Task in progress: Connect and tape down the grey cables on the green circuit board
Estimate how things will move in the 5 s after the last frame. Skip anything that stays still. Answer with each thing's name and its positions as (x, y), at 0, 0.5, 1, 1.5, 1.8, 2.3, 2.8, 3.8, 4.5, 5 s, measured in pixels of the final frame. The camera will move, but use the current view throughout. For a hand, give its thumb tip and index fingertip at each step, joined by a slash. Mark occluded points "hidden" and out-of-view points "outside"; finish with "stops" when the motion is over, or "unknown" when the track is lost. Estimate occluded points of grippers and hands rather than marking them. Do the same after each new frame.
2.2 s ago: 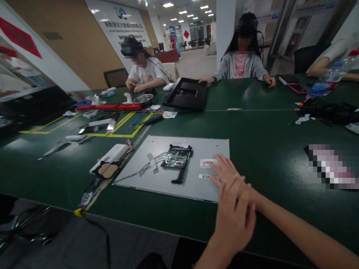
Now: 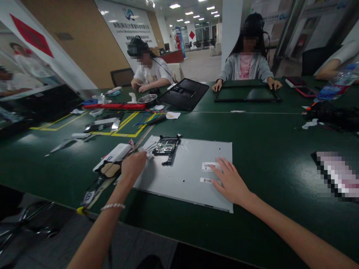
grey metal display panel: (181, 172) (181, 172) (181, 172) (181, 172) (181, 172) (181, 173) (191, 179) (242, 187) (250, 186) (250, 186)
green circuit board in black bracket with grey cables: (166, 146) (166, 146) (166, 146) (166, 146) (166, 146) (166, 146) (166, 146) (166, 146) (166, 146) (221, 161)
long white tape strip: (149, 155) (152, 153) (163, 129) (169, 134) stops
left hand: (146, 155)/(147, 155) (150, 155)/(150, 154) (163, 130)/(165, 129) (154, 136)/(154, 133) (144, 147)/(143, 144) (133, 146)/(139, 149) (137, 151)/(142, 152) (176, 159)/(179, 158) (208, 172)/(204, 142) (212, 173)/(212, 142)
right hand: (213, 181)/(211, 166) (213, 181)/(211, 166) (213, 180)/(210, 166) (213, 181)/(210, 166) (217, 173)/(216, 159) (241, 162)/(244, 153) (261, 168)/(256, 158) (322, 178)/(310, 167) (264, 179)/(262, 153) (231, 175)/(225, 145)

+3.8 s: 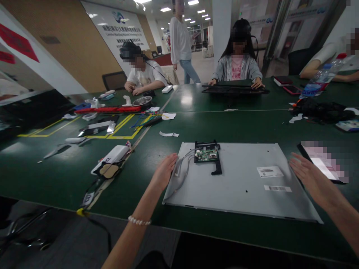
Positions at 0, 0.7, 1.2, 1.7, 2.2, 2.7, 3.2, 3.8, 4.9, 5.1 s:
green circuit board in black bracket with grey cables: (207, 154) (207, 154) (215, 155) (236, 169) stops
long white tape strip: (166, 134) (166, 134) (166, 134) (166, 134) (166, 134) (164, 133) (164, 132) (195, 139) (208, 148) (206, 148)
short white tape piece: (176, 135) (176, 135) (176, 135) (176, 135) (176, 135) (179, 135) (187, 137) (201, 142) (234, 150) (236, 152)
left hand: (173, 156)/(176, 155) (204, 165)/(199, 139) (207, 167)/(207, 138) (226, 183)/(227, 148) (216, 163)/(214, 142) (178, 135)/(176, 134) (173, 135)/(174, 137) (198, 145)/(200, 143) (212, 157)/(215, 156) (214, 158)/(214, 156)
right hand: (303, 163)/(294, 155) (253, 168)/(251, 145) (225, 167)/(218, 140) (247, 180)/(242, 152) (249, 159)/(247, 147) (250, 158)/(248, 146) (249, 159)/(247, 147) (250, 160)/(247, 148) (232, 152)/(229, 152) (241, 153)/(236, 153)

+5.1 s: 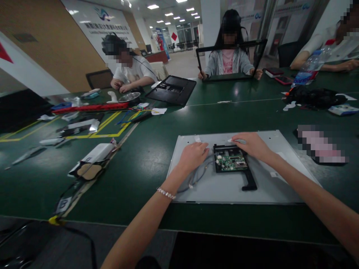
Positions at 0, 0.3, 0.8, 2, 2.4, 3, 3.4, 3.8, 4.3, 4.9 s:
green circuit board in black bracket with grey cables: (230, 160) (230, 160) (230, 159) (227, 146) stops
long white tape strip: (198, 139) (198, 139) (199, 142) (197, 136) (197, 138) (204, 159) (205, 160) (207, 156) (203, 162) (201, 159)
left hand: (207, 149)/(207, 148) (207, 147)/(206, 145) (223, 174)/(222, 142) (205, 152)/(206, 146) (202, 148)/(203, 151) (209, 170)/(213, 169) (207, 172)/(211, 172) (204, 171)/(205, 165) (199, 172)/(200, 160) (201, 172)/(207, 165)
right hand: (235, 142)/(231, 142) (237, 145)/(230, 146) (243, 145)/(235, 139) (238, 144)/(232, 141) (240, 141)/(234, 139) (217, 168)/(204, 154) (215, 169)/(202, 153) (216, 166)/(207, 163) (213, 170)/(206, 171) (214, 174)/(207, 175)

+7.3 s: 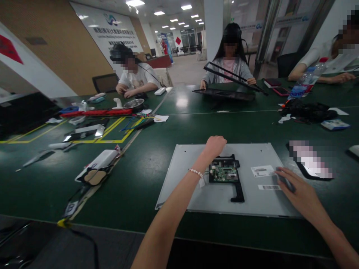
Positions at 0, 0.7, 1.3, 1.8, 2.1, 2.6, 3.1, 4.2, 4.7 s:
grey metal display panel: (231, 176) (231, 176) (221, 179) (199, 180) (194, 179) (179, 175) (165, 171) stops
green circuit board in black bracket with grey cables: (223, 170) (223, 170) (223, 170) (223, 170) (223, 170) (223, 170) (223, 170) (158, 160) (155, 160)
short white tape piece: (225, 144) (212, 150) (195, 157) (195, 157) (195, 157) (195, 157) (195, 157) (195, 157) hidden
left hand: (222, 144)/(222, 146) (224, 158)/(225, 160) (254, 202)/(256, 187) (273, 224)/(256, 188) (264, 222)/(252, 186) (237, 208)/(234, 180) (212, 203)/(212, 177) (168, 168)/(166, 159) (169, 160)/(169, 149)
right hand: (280, 183)/(276, 173) (280, 185)/(276, 174) (267, 190)/(262, 177) (254, 182)/(254, 168) (251, 180)/(255, 167) (233, 177)/(235, 163) (212, 176)/(214, 160) (201, 181)/(196, 171) (201, 181)/(196, 171)

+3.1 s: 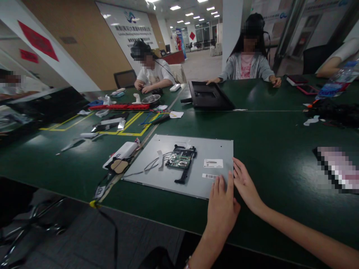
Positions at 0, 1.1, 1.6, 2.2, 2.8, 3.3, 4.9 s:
green circuit board in black bracket with grey cables: (181, 158) (178, 154) (174, 153) (167, 143) (169, 145) stops
long white tape strip: (160, 159) (160, 159) (160, 159) (160, 159) (156, 153) (153, 150) (169, 127)
left hand: (229, 201)/(231, 175) (185, 162)/(183, 153) (186, 154)/(186, 144) (176, 143)/(177, 138) (170, 135)/(171, 132) (153, 153)/(152, 152) (171, 133)/(174, 129)
right hand: (231, 175)/(233, 159) (219, 178)/(214, 167) stops

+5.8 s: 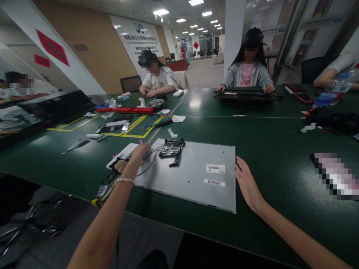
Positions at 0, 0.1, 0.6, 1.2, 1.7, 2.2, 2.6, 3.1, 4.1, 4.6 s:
grey metal display panel: (186, 173) (189, 174) (207, 179) (229, 180) (243, 183) (249, 185) stops
green circuit board in black bracket with grey cables: (172, 149) (172, 149) (172, 149) (172, 149) (172, 149) (172, 149) (217, 159) (232, 167) (242, 176) (242, 176)
left hand: (155, 147)/(153, 146) (154, 146)/(154, 146) (159, 149)/(163, 147) (178, 153)/(178, 150) (187, 155)/(190, 154) (206, 163)/(200, 143) (210, 171)/(213, 143) (225, 182)/(226, 151) (228, 183)/(228, 154) (176, 140)/(179, 135)
right hand: (239, 171)/(241, 156) (244, 172)/(245, 158) (271, 176)/(270, 163) (300, 173)/(295, 163) (300, 182)/(304, 169) (265, 177)/(264, 162) (259, 178)/(257, 161) (258, 181)/(256, 162) (252, 188)/(251, 160) (251, 187)/(250, 161)

